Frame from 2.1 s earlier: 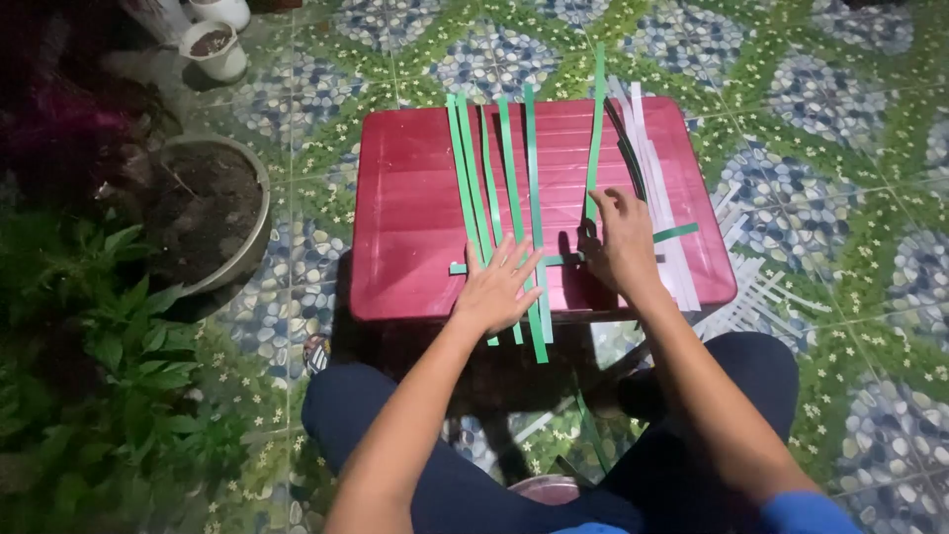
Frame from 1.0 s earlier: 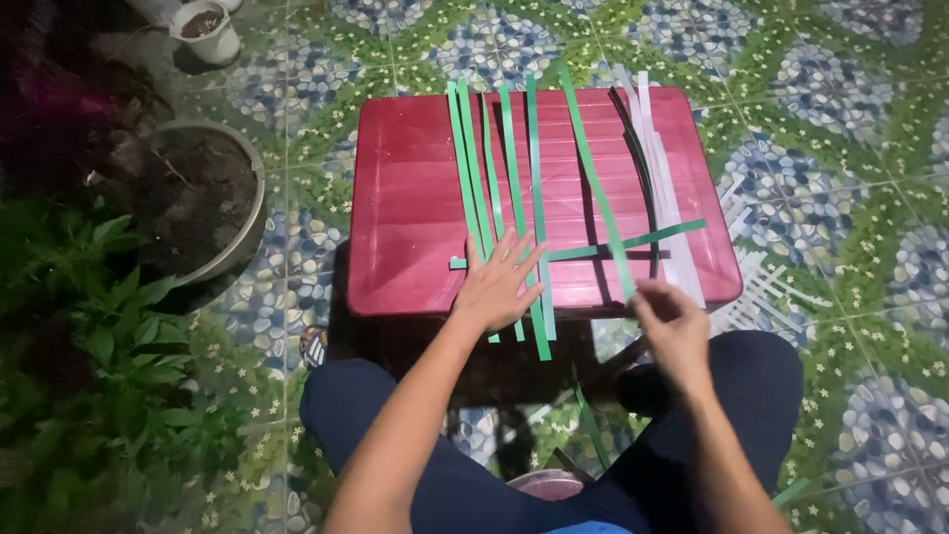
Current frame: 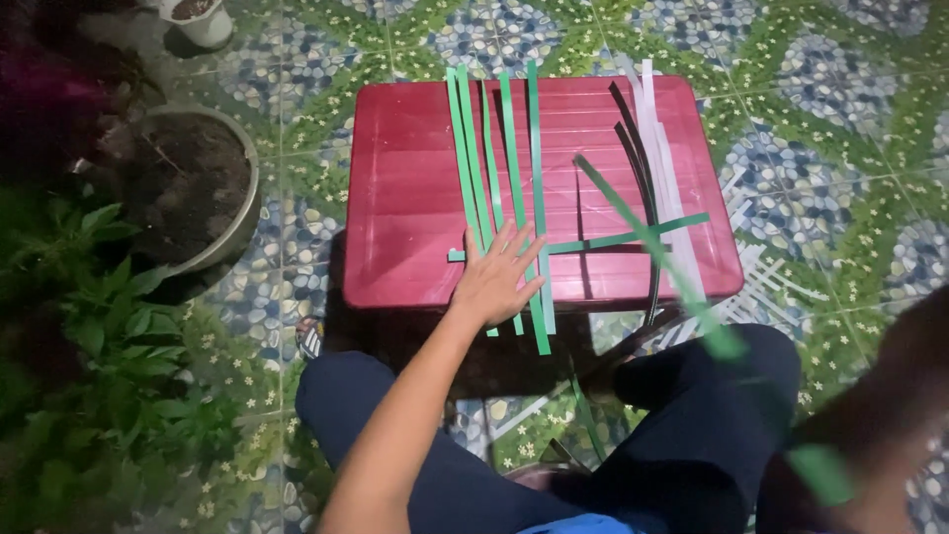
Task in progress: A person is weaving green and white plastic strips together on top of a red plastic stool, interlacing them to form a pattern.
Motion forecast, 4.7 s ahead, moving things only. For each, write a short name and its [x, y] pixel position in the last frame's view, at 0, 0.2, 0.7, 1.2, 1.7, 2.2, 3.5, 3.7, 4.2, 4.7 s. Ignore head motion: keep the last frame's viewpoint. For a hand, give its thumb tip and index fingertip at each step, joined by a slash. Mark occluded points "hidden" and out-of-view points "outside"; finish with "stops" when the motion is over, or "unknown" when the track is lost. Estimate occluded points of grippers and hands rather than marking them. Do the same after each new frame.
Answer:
light green plastic strip: [667, 264] [607, 293] [598, 314] [589, 335] [584, 256] [587, 207] [622, 187] [637, 177] [624, 183] [580, 170]
left hand: [544, 280]/[546, 240] [544, 277]/[545, 237] [544, 279]/[546, 239] [541, 281]/[544, 238] [539, 278]/[539, 240] [537, 278]/[531, 246] [537, 275]/[529, 244] [536, 276]/[530, 245] [538, 278]/[529, 254] [528, 287]/[509, 285]
right hand: [933, 296]/[922, 296] [638, 264]/[644, 231] [550, 339]/[556, 329] [629, 285]/[599, 312] [574, 150]/[566, 148] [545, 155]/[546, 124] [515, 213]/[516, 206] [518, 208]/[520, 205] [521, 218]/[516, 214] [482, 203]/[464, 201]

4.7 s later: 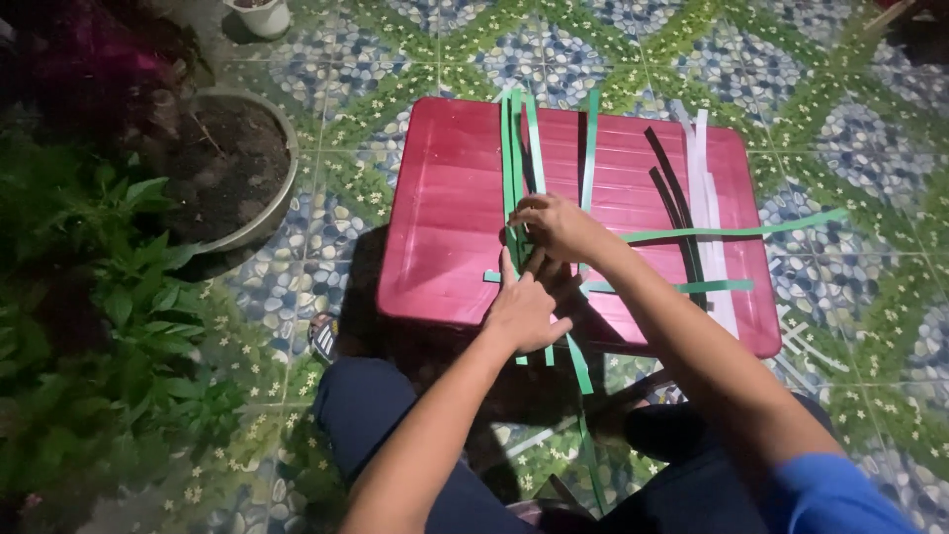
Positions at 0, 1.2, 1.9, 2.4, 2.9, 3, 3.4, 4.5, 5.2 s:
light green plastic strip: [690, 233] [690, 233] [690, 233] [690, 233] [661, 228] [656, 236] [637, 256] [636, 270] [639, 266]
green plastic strip: [519, 215] [533, 174] [536, 172] [509, 224] stops
dark green plastic strip: [586, 220] [586, 220] [586, 220] [586, 220] [586, 220] [586, 220] [586, 220] [586, 220] [555, 230]
left hand: [570, 323]/[547, 316] [556, 326]/[584, 278] [559, 332]/[561, 303] [576, 317]/[569, 290] [576, 322]/[583, 281] [576, 321]/[583, 280] [577, 322]/[582, 280] [577, 317]/[570, 276] [584, 330]/[572, 275]
right hand: [531, 231]/[513, 226] [523, 251]/[531, 229] [530, 244]/[526, 220] [566, 228]/[548, 195] [633, 228]/[620, 224] [625, 245]/[613, 228] [614, 261]/[598, 249] [568, 314]/[559, 255] [558, 310]/[558, 247]

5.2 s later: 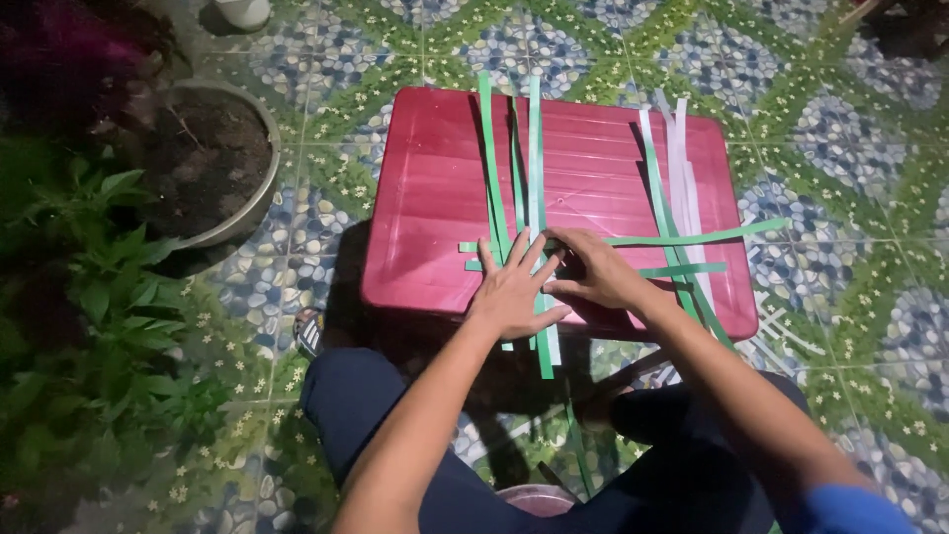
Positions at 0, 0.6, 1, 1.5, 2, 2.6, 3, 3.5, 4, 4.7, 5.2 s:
left hand: [571, 311]/[559, 259] [572, 306]/[556, 251] [571, 308]/[549, 252] [569, 306]/[548, 248] [567, 304]/[544, 253] [581, 324]/[544, 248] [574, 316]/[545, 254] [574, 318]/[546, 253] [574, 312]/[551, 246] [548, 303]/[531, 301] [534, 312]/[531, 282]
right hand: [545, 293]/[545, 231] [544, 276]/[550, 237] [543, 279]/[549, 238] [543, 281]/[550, 241] [545, 277]/[545, 250] [543, 280]/[549, 248] [544, 280]/[547, 250] [545, 276]/[549, 251] [551, 265]/[553, 236] [493, 273]/[483, 242] [507, 260]/[498, 207]

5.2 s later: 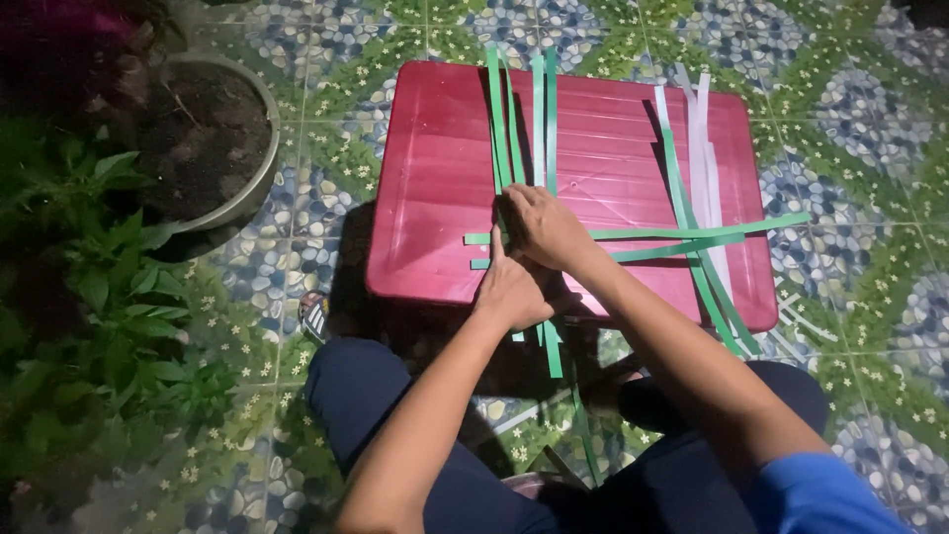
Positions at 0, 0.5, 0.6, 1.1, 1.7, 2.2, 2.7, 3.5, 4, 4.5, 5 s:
left hand: [544, 305]/[541, 272] [542, 307]/[546, 259] [543, 307]/[546, 257] [577, 299]/[561, 257] [579, 297]/[563, 253] [578, 298]/[559, 259] [563, 302]/[553, 261] [558, 301]/[544, 249] [557, 300]/[543, 247] [568, 300]/[556, 241] [561, 298]/[550, 249]
right hand: [515, 248]/[507, 192] [516, 238]/[513, 202] [519, 223]/[514, 199] [551, 211]/[547, 175] [567, 226]/[557, 200] [542, 235]/[532, 207] [531, 219]/[513, 202] [522, 231]/[499, 220] [522, 232]/[502, 219] [529, 231]/[502, 201] [527, 231]/[509, 209]

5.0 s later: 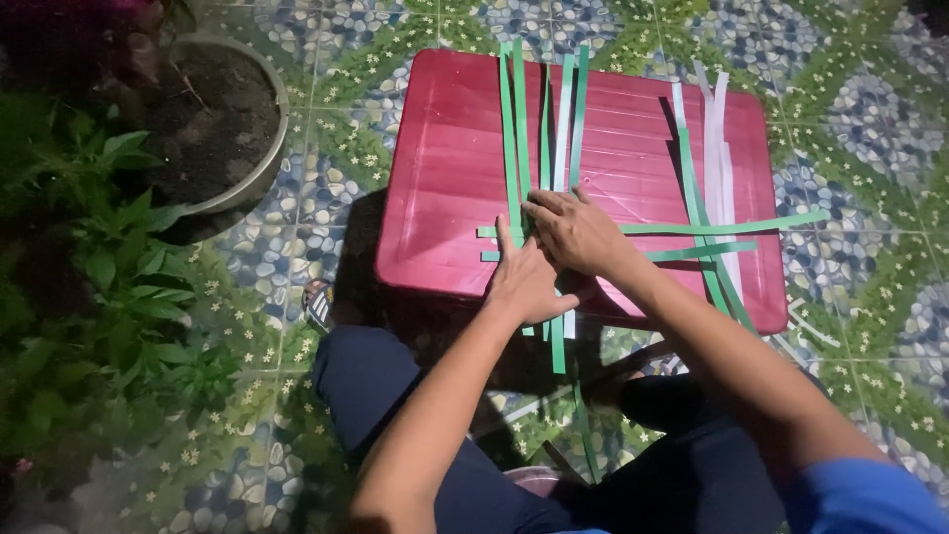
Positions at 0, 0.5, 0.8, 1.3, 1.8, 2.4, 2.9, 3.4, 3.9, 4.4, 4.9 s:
left hand: [572, 296]/[562, 246] [574, 299]/[567, 244] [587, 298]/[564, 264] [588, 293]/[577, 250] [590, 297]/[576, 238] [591, 294]/[577, 248] [590, 292]/[578, 247] [587, 291]/[578, 250] [569, 297]/[549, 273] [575, 294]/[550, 260] [575, 296]/[555, 267]
right hand: [540, 227]/[523, 205] [543, 230]/[526, 212] [562, 231]/[551, 215] [585, 244]/[575, 226] [580, 244]/[572, 231] [583, 242]/[571, 235] [581, 240]/[571, 237] [581, 241]/[575, 237] [542, 241]/[526, 221] [551, 230]/[531, 215] [557, 227]/[538, 194]

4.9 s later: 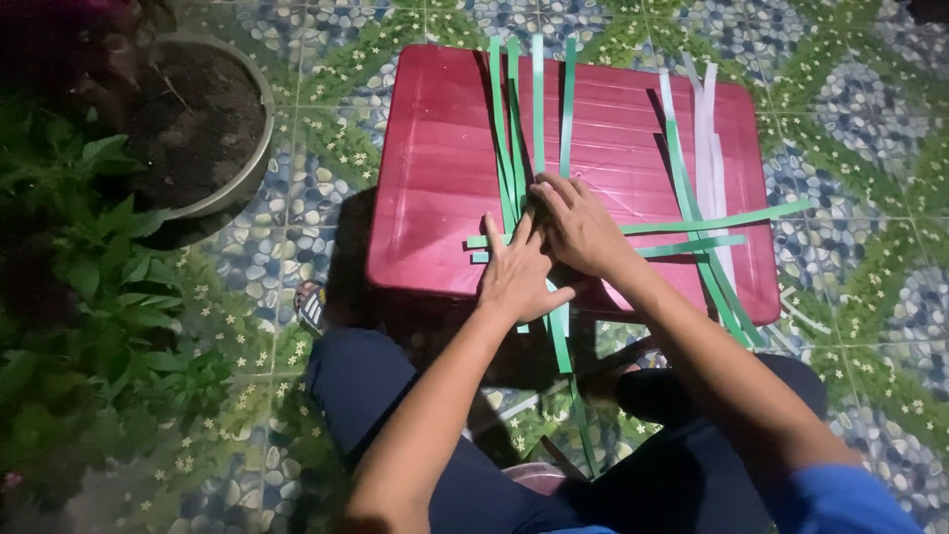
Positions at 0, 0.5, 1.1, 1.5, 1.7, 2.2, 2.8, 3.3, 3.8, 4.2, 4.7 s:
left hand: [570, 292]/[549, 263] [574, 289]/[559, 250] [580, 285]/[563, 257] [578, 292]/[558, 263] [581, 292]/[553, 264] [579, 288]/[551, 269] [584, 287]/[572, 253] [581, 288]/[573, 254] [583, 287]/[578, 246] [586, 287]/[579, 245] [589, 289]/[587, 244]
right hand: [550, 222]/[530, 190] [550, 225]/[525, 209] [560, 222]/[533, 211] [539, 227]/[532, 210] [533, 244]/[517, 217] [543, 222]/[522, 220] [567, 215]/[545, 201] [572, 217]/[551, 198] [585, 223]/[562, 203] [589, 231]/[563, 203] [662, 226]/[661, 176]

